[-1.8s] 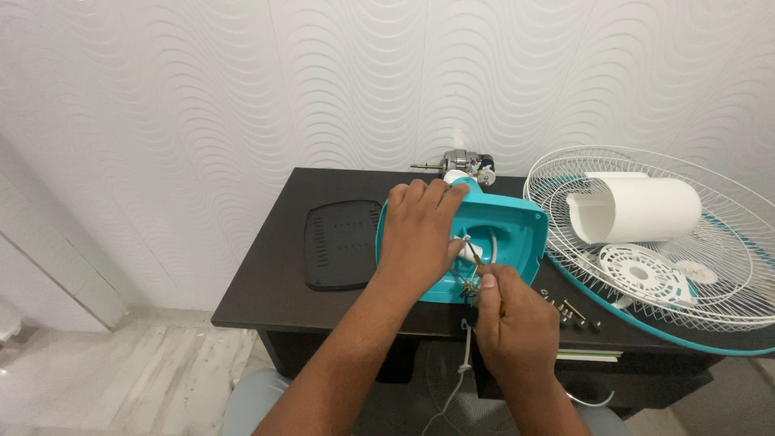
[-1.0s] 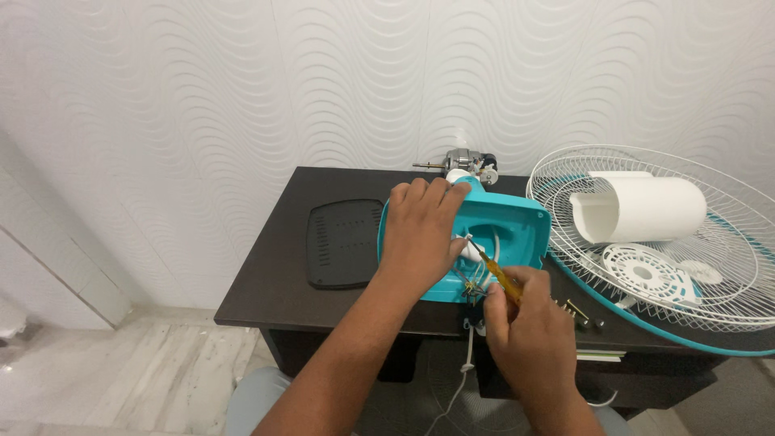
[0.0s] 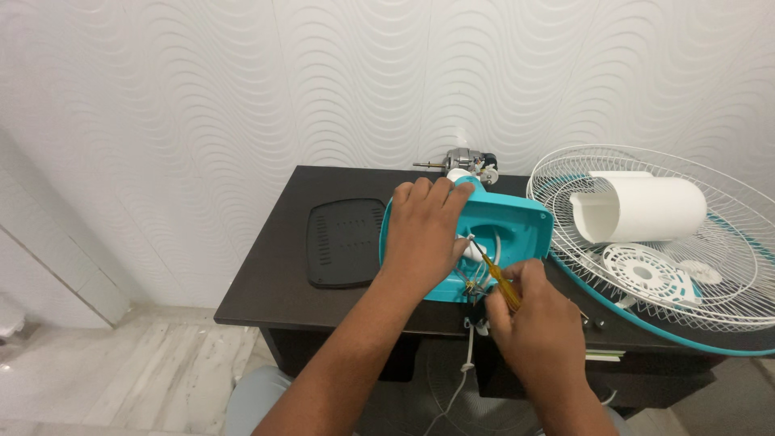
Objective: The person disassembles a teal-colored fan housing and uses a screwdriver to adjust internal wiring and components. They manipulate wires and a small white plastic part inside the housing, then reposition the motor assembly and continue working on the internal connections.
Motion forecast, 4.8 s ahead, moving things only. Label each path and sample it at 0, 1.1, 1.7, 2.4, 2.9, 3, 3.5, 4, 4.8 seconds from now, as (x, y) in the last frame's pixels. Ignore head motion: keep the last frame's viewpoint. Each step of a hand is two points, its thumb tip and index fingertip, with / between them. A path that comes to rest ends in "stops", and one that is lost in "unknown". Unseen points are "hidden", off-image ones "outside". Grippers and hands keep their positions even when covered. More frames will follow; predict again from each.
right hand: (490, 288)/(509, 270) (492, 280)/(505, 283) (489, 280)/(510, 285) (490, 279)/(515, 270) (488, 278)/(502, 283) (495, 275)/(506, 287) (495, 276)/(513, 271) (492, 274)/(503, 291) (504, 264)/(517, 278)

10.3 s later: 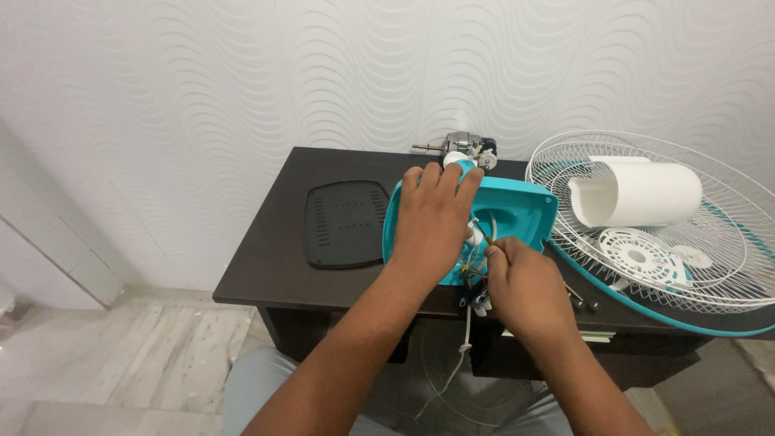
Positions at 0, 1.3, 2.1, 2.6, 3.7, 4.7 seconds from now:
yellow-handled screwdriver: (489, 241) (514, 250) (503, 245) (514, 247) (510, 262) (511, 251)
left hand: (468, 231)/(476, 168) (472, 228)/(467, 182) (452, 249)/(460, 222) (445, 266)/(464, 227) (466, 267)/(461, 215) (483, 244)/(467, 220)
right hand: (495, 251)/(493, 255) (498, 252)/(506, 257) (486, 243)/(493, 234) (499, 248)/(501, 235) (512, 268)/(521, 249) (505, 261)/(507, 241)

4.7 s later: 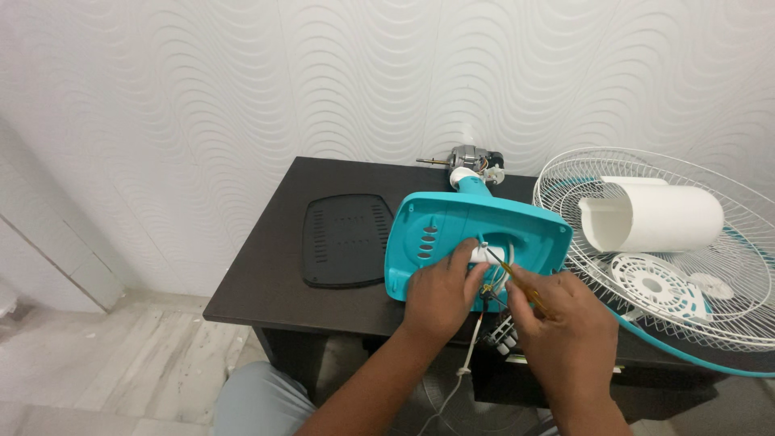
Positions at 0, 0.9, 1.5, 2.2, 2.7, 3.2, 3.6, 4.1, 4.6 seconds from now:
yellow-handled screwdriver: (518, 280) (497, 263) (499, 264) (496, 271) (563, 285) (518, 330) (536, 324) (532, 318) (490, 320)
black switch block with white buttons: (504, 335) (504, 335) (504, 335) (504, 335) (504, 335) (507, 333) (521, 320) (528, 304) (482, 300)
left hand: (488, 268)/(472, 241) (488, 267)/(478, 243) (489, 266)/(481, 242) (483, 265)/(481, 239) (480, 270)/(475, 261) (481, 271)/(482, 267) (474, 272)/(480, 261) (466, 271)/(459, 293) (466, 281)/(465, 291)
right hand: (511, 290)/(514, 268) (504, 273)/(502, 262) (505, 272)/(502, 274) (510, 272)/(490, 276) (542, 285)/(543, 292) (502, 362)/(505, 297) (510, 331)/(521, 302) (519, 310)/(506, 305) (456, 314)/(464, 298)

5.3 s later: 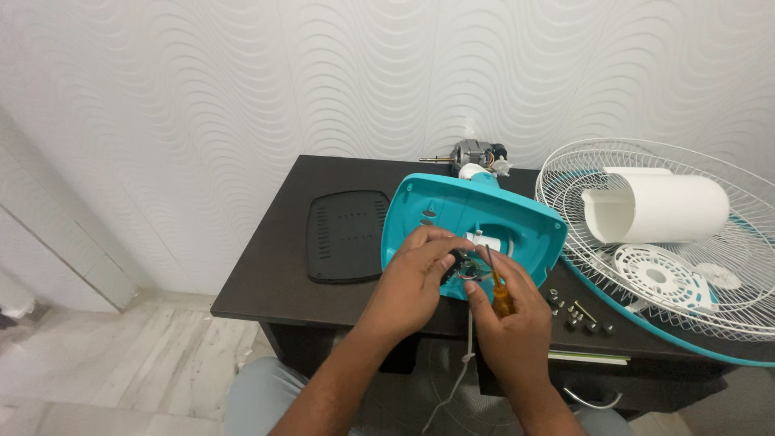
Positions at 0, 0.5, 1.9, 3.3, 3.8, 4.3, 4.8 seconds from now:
teal fan base housing with motor: (473, 234) (473, 234) (473, 234) (473, 234) (473, 234) (483, 237) (488, 239)
yellow-handled screwdriver: (498, 287) (492, 276) (518, 273) (490, 277) (479, 256) (466, 249) (467, 253)
black switch block with white buttons: (458, 263) (451, 269) (438, 269) (457, 257) (448, 241) (437, 240) (438, 245)
left hand: (450, 257)/(468, 246) (447, 256)/(455, 238) (437, 252)/(435, 238) (438, 242)/(445, 276) (426, 226)/(383, 185) (439, 257)/(419, 213) (444, 270)/(421, 223)
right hand: (468, 286)/(482, 252) (465, 283)/(471, 268) (492, 283)/(506, 259) (470, 302)/(468, 269) (452, 251)/(457, 244) (444, 257)/(466, 224) (448, 261)/(467, 234)

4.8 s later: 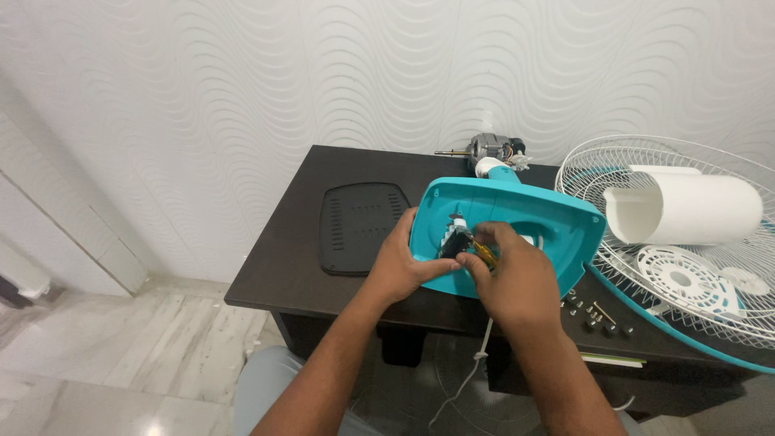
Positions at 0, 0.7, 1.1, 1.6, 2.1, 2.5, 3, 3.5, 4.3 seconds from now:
yellow-handled screwdriver: (482, 251) (499, 274) (479, 244) (482, 237) (493, 241) (485, 237) (482, 238) (495, 281) (468, 274)
left hand: (457, 267)/(434, 218) (454, 263)/(432, 223) (456, 264)/(437, 230) (453, 259)/(439, 230) (453, 263)/(443, 230) (452, 258)/(444, 234) (454, 257)/(448, 232) (457, 257)/(445, 235) (461, 257)/(449, 238)
right hand: (462, 258)/(482, 231) (468, 263)/(482, 246) (458, 239)/(470, 216) (464, 238)/(467, 215) (471, 240)/(477, 238) (468, 236)/(475, 230) (463, 236)/(472, 232) (471, 267)/(480, 261) (455, 273)/(470, 272)

